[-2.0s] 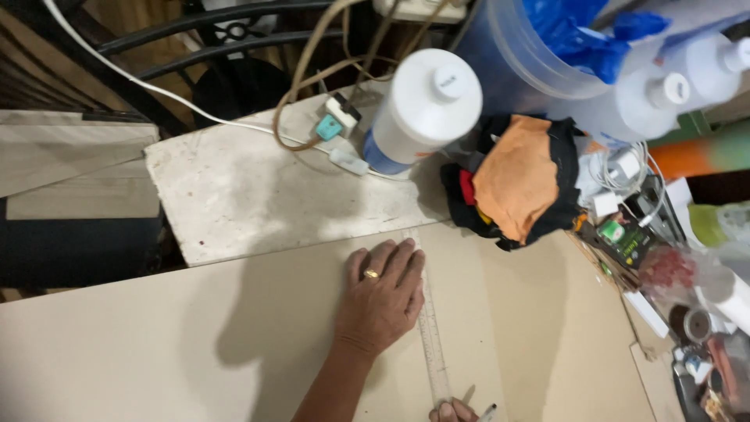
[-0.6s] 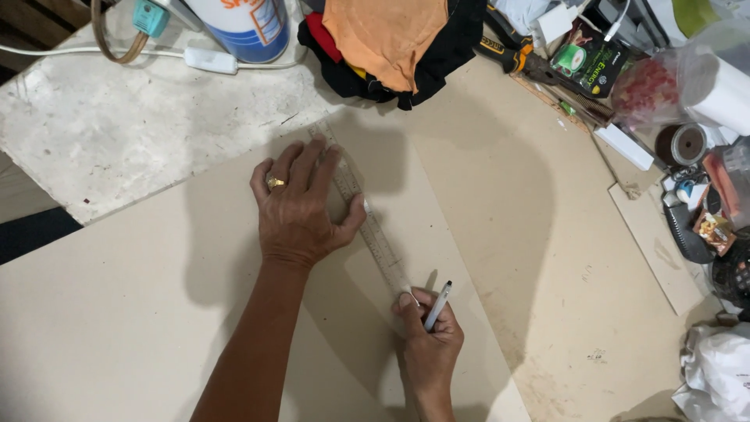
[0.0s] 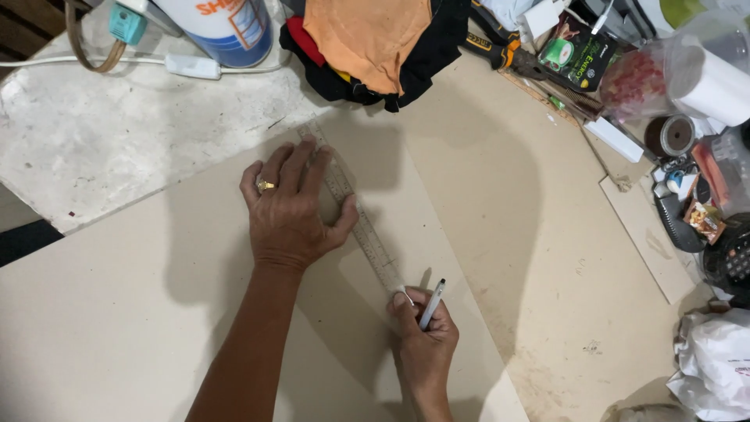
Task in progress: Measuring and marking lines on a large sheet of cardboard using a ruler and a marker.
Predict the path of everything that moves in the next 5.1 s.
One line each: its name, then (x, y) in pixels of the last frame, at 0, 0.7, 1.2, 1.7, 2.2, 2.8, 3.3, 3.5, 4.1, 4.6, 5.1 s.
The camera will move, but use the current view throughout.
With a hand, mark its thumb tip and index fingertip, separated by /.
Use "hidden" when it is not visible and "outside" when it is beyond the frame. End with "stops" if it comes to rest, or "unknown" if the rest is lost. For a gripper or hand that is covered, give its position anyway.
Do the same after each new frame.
clear plastic ruler: (356, 219) (355, 216) (361, 222) (362, 219) (361, 223) (354, 223) (355, 219) (354, 218) (357, 224) (361, 223) (447, 414)
grey and black marker pen: (431, 305) (431, 305) (435, 303) (438, 295) (435, 301) (432, 308) (434, 308) (433, 308) (432, 307) (425, 307) outside
left hand: (349, 196)/(326, 151) (349, 196)/(326, 153) (349, 199)/(326, 150) (343, 195)/(320, 153) (332, 161)/(313, 138) (322, 165)/(311, 144) (326, 162)/(314, 142) (327, 162)/(314, 145) (325, 162)/(313, 145) (320, 221)/(300, 188) outside/(396, 408)
right hand: (400, 295)/(397, 295) (400, 297)/(402, 296) (404, 295)/(406, 291) (406, 288)/(404, 287) (402, 291)/(406, 289) (399, 298)/(399, 296) (399, 296)/(400, 294) (401, 297)/(402, 296) (400, 296)/(404, 292) (402, 304)/(403, 299) outside

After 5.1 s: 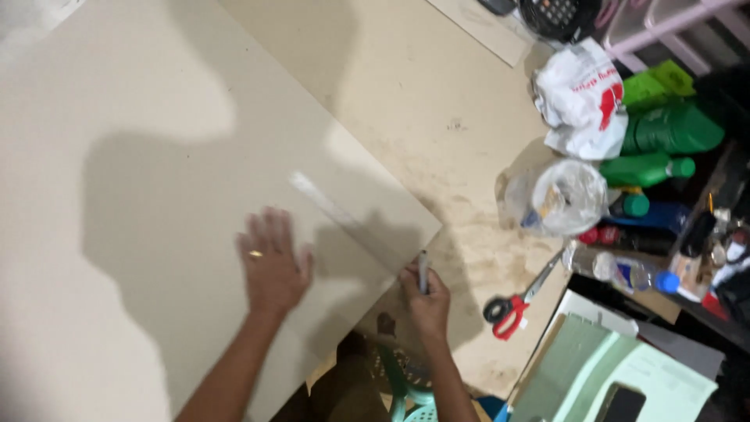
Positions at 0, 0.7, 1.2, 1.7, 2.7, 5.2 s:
clear plastic ruler: (350, 225) (368, 297) (384, 267) (397, 259) (389, 275) hidden
grey and black marker pen: (422, 273) (458, 291) (470, 211) (465, 189) (475, 155) (475, 155)
large beige cardboard sheet: (158, 193) (158, 193) (158, 193) (158, 193) (151, 250) hidden
left hand: (306, 252)/(284, 214) (294, 317)/(259, 291) (328, 321)/(308, 299) (357, 315)/(344, 297) (256, 378)/(283, 371) unknown
right hand: (405, 273)/(409, 268) (442, 305)/(440, 294) (455, 227)/(454, 219) (454, 206)/(457, 206) (446, 229)/(445, 215) unknown

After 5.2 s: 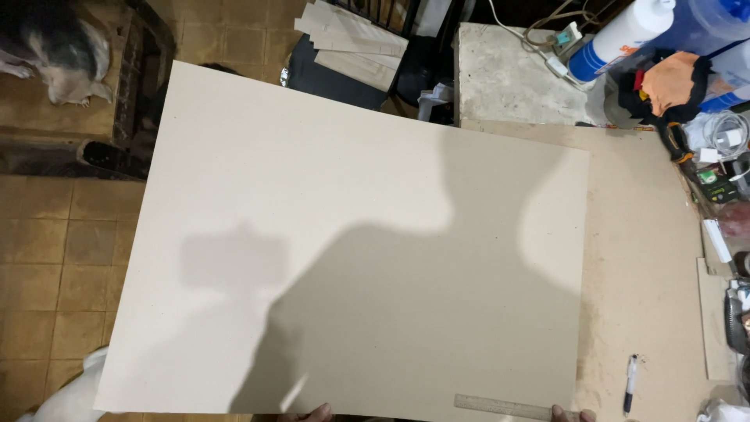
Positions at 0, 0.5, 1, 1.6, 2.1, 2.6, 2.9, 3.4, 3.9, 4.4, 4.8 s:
clear plastic ruler: hidden hidden (501, 400) (486, 388) (488, 394) (472, 383) (484, 392) (486, 393) (483, 398) (477, 397) (475, 397)
large beige cardboard sheet: hidden hidden (347, 248) (343, 226) (382, 232) (360, 234) stops

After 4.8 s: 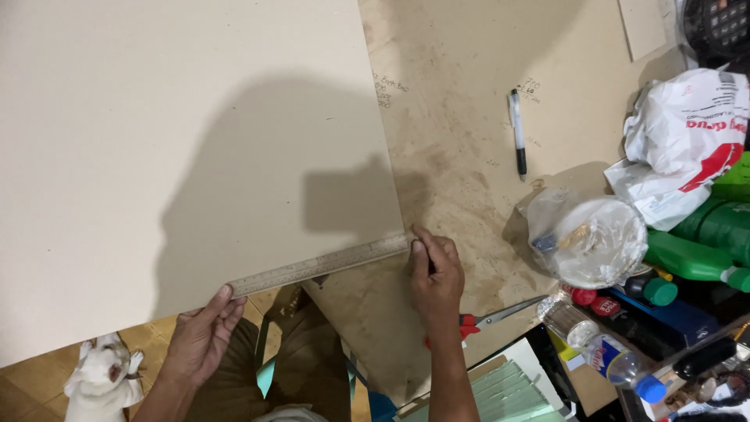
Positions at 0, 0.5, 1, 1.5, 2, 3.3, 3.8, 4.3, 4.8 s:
grey and black marker pen: (518, 134) (518, 134) (518, 134) (518, 134) (518, 134) (518, 134) (519, 124) (310, 268) (238, 305)
left hand: (227, 293)/(231, 289) (225, 294)/(229, 291) (225, 291)/(229, 289) (226, 291)/(229, 289) (233, 295)/(237, 289) (258, 291)/(264, 284) (258, 288)/(266, 285) (273, 284)/(271, 272) (260, 292)/(265, 288)
right hand: (418, 246)/(416, 227) (415, 248)/(413, 232) (417, 247)/(416, 231) (415, 247)/(416, 232) (412, 249)/(409, 237) (412, 246)/(414, 234) (521, 148)/(537, 127) (268, 284)/(268, 276) (201, 317)/(202, 306)

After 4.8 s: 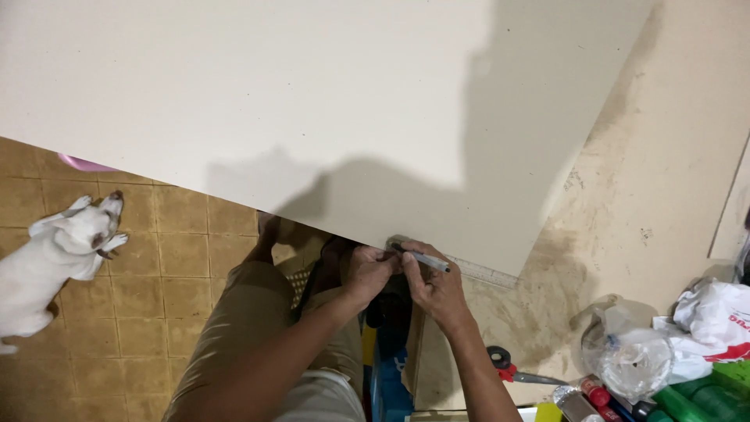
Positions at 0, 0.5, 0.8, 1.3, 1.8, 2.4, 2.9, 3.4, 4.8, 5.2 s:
clear plastic ruler: (457, 266) (457, 266) (454, 266) (453, 264) (454, 264) (491, 268) (422, 279) (351, 329) (455, 269) (456, 266)
grey and black marker pen: (424, 259) (418, 258) (414, 259) (543, 274) (536, 295) (578, 318) (566, 367) outside (535, 301) (538, 299)
left hand: (400, 257)/(404, 257) (407, 255)/(407, 262) (407, 254)/(404, 265) (409, 253)/(407, 258) (411, 253)/(410, 259) (398, 273)/(393, 258) (311, 246)/(313, 216) (227, 256)/(247, 221) (403, 257)/(398, 253) (401, 253)/(400, 254)
right hand: (410, 252)/(403, 244) (401, 251)/(396, 243) (398, 253)/(394, 242) (521, 259)/(511, 262) (525, 291)/(526, 282) (561, 306)/(571, 309) (540, 355)/(548, 345) outside (518, 294)/(522, 295) (522, 285)/(518, 294)

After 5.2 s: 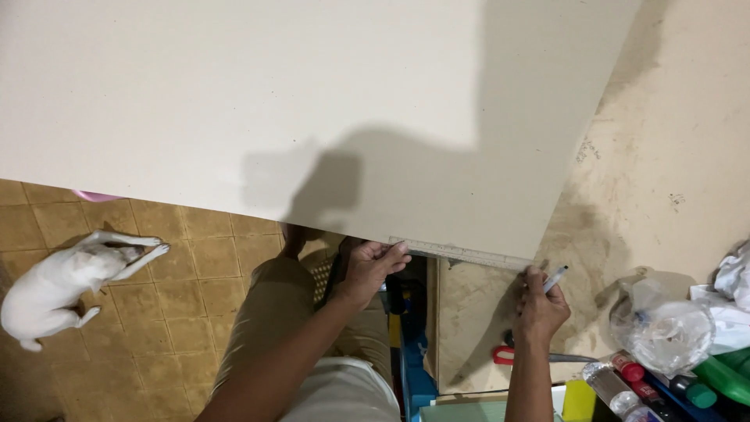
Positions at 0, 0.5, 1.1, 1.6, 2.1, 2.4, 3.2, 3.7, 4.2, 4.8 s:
left hand: (404, 247)/(404, 247) (403, 248)/(400, 249) (395, 249)/(394, 253) (396, 248)/(391, 253) (395, 245)/(390, 253) (392, 244)/(388, 254) (392, 245)/(388, 254) (395, 249)/(386, 255) (407, 248)/(404, 256) (408, 245)/(408, 244)
right hand: (533, 267)/(530, 277) (536, 272)/(534, 267) (543, 276)/(531, 282) (535, 273)/(536, 268) (534, 273)/(530, 269) (534, 271)/(531, 269) (535, 273)/(530, 272) (532, 271)/(538, 262) stops

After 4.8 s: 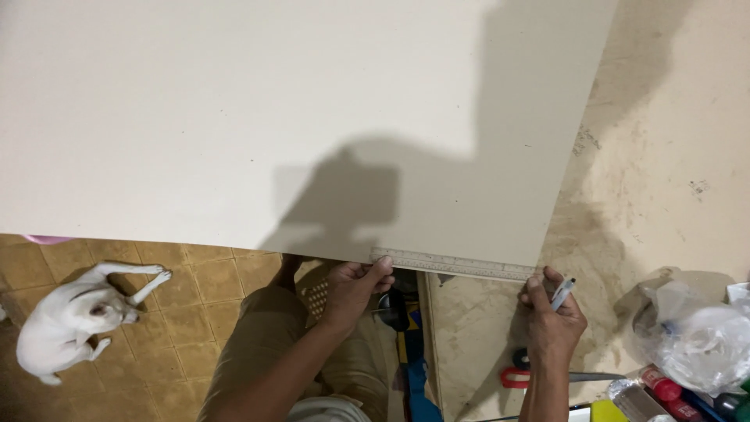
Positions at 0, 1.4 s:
left hand: (389, 263)/(391, 261) (353, 253)/(350, 259)

